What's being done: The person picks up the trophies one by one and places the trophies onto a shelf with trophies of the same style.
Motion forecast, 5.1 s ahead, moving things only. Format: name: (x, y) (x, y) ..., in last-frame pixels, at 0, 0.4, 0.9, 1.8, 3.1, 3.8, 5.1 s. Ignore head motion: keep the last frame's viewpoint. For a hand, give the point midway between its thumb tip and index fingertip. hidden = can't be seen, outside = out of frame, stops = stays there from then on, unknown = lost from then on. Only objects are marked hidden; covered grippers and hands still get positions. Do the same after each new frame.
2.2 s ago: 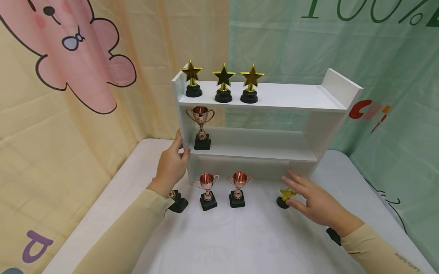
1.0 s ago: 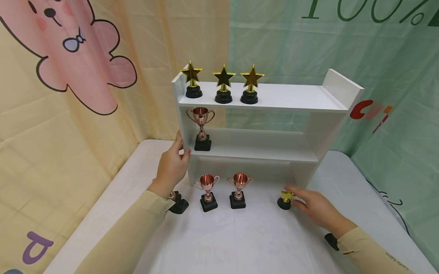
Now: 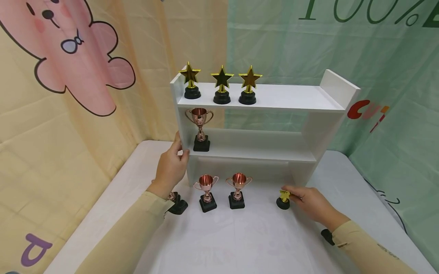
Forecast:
gold star trophy: (284, 199) (284, 199) (284, 199) (286, 201) (290, 193) (296, 176) (302, 137)
right hand: (286, 194) (286, 194) (286, 194) (287, 195) (291, 186) (298, 169) (308, 126)

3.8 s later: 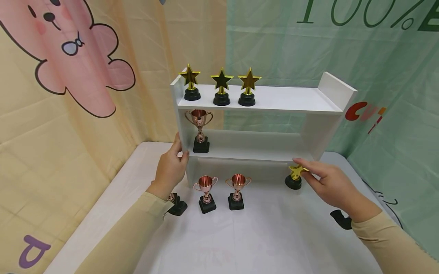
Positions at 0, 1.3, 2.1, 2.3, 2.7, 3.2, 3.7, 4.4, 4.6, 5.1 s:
gold star trophy: (295, 177) (301, 138) (300, 101) (298, 95) (290, 91) (280, 90) (277, 89) stops
right hand: (297, 170) (306, 127) (308, 85) (306, 78) (294, 74) (282, 74) (278, 76) stops

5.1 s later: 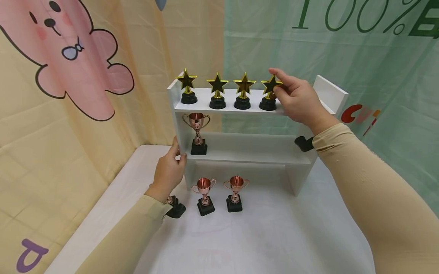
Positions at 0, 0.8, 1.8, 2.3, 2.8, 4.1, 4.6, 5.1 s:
left hand: (182, 143) (181, 143) (181, 143) (182, 143) (181, 143) (181, 143) (181, 143) (174, 147)
right hand: (271, 78) (271, 78) (274, 74) (285, 67) (311, 78) (317, 146) (311, 149) (312, 149)

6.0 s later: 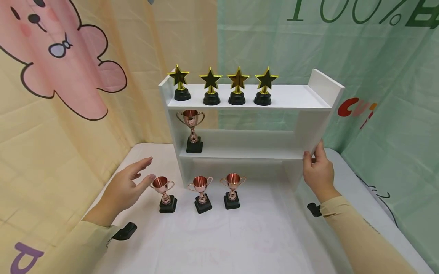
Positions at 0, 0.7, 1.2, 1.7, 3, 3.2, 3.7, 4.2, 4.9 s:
bronze cup trophy: (165, 195) (165, 195) (165, 195) (164, 194) (164, 194) (164, 194) (164, 194) (158, 191) (157, 182)
left hand: (151, 168) (152, 183) (156, 185) (158, 186) (161, 187) (161, 188) (161, 187) (154, 183) (151, 173)

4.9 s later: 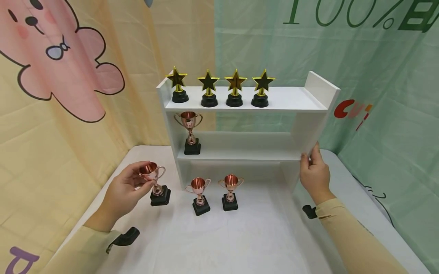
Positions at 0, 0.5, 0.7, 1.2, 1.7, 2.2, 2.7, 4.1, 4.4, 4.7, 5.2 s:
bronze cup trophy: (155, 183) (165, 176) (172, 174) (187, 164) (200, 156) (209, 148) (214, 143) (217, 137) stops
left hand: (149, 175) (159, 167) (167, 164) (185, 155) (198, 146) (208, 137) (213, 131) (218, 125) stops

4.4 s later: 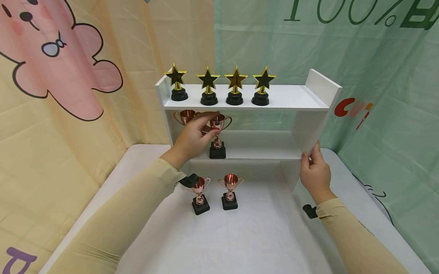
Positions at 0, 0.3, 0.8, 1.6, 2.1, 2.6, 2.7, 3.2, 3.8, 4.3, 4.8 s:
left hand: (218, 122) (218, 121) (219, 121) (218, 120) (219, 119) (221, 120) (221, 120) (219, 120) (212, 123) (194, 136) (187, 169)

